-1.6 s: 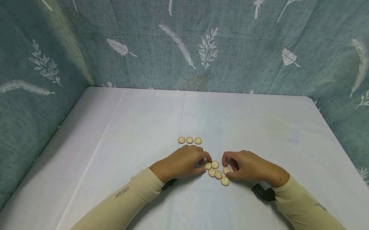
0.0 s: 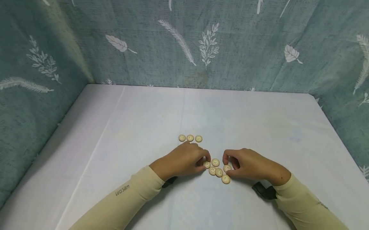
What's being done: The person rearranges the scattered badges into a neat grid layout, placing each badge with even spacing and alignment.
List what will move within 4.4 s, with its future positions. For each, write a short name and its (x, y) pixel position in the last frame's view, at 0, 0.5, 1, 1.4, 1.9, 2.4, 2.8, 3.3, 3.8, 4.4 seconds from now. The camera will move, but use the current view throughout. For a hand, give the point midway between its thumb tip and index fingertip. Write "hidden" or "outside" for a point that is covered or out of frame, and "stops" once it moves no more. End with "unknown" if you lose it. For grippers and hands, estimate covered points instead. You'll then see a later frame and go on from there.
round cream button badge: (207, 165) (205, 165) (202, 163) (200, 156) (189, 151) (184, 149) (182, 147) stops
left hand: (201, 164) (200, 165) (197, 163) (194, 157) (184, 152) (179, 149) stops

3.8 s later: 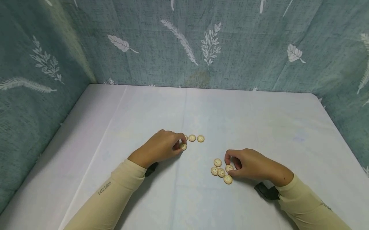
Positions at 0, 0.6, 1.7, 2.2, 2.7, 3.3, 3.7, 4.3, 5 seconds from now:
left hand: (179, 147) (178, 147) (182, 148) (185, 152) (190, 158) (194, 163) (195, 165) (199, 170) (201, 174)

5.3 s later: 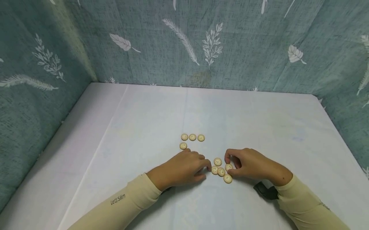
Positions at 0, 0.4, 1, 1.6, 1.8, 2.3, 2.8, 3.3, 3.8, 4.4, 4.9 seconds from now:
round cream button badge: (214, 170) (214, 170) (214, 170) (214, 172) (214, 172) (212, 172) (209, 173) (208, 174) (206, 173) (204, 167) (203, 165)
left hand: (202, 172) (202, 172) (205, 170) (206, 172) (206, 173) (205, 172) (203, 174) (203, 174) (202, 173) (199, 166) (197, 163)

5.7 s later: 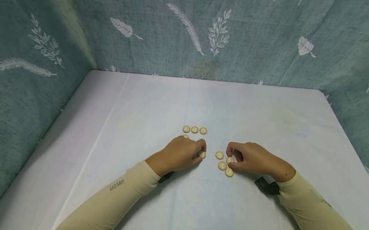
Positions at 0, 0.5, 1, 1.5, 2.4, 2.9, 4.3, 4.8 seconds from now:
round cream button badge: (202, 155) (202, 154) (201, 153) (201, 153) (200, 151) (200, 150) (196, 140) (195, 139)
left hand: (198, 154) (197, 153) (196, 152) (196, 153) (195, 151) (195, 149) (191, 141) (191, 140)

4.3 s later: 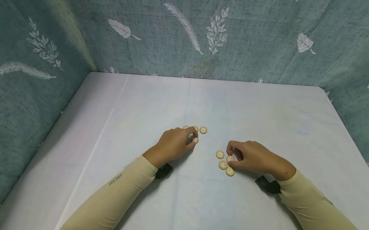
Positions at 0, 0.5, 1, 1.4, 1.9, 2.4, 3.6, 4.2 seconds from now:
left hand: (191, 141) (190, 139) (190, 137) (190, 139) (192, 139) (195, 142) (208, 155) (213, 162)

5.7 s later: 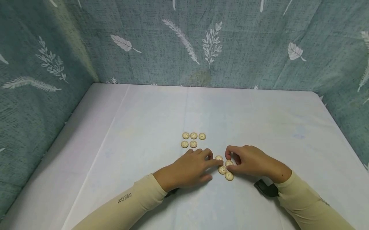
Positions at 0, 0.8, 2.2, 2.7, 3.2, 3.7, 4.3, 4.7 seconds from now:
round cream button badge: (219, 159) (216, 160) (205, 164) (204, 164) (201, 155) (199, 145) (203, 145) (203, 145)
left hand: (211, 169) (210, 165) (201, 163) (200, 163) (196, 155) (194, 145) (197, 144) (198, 144)

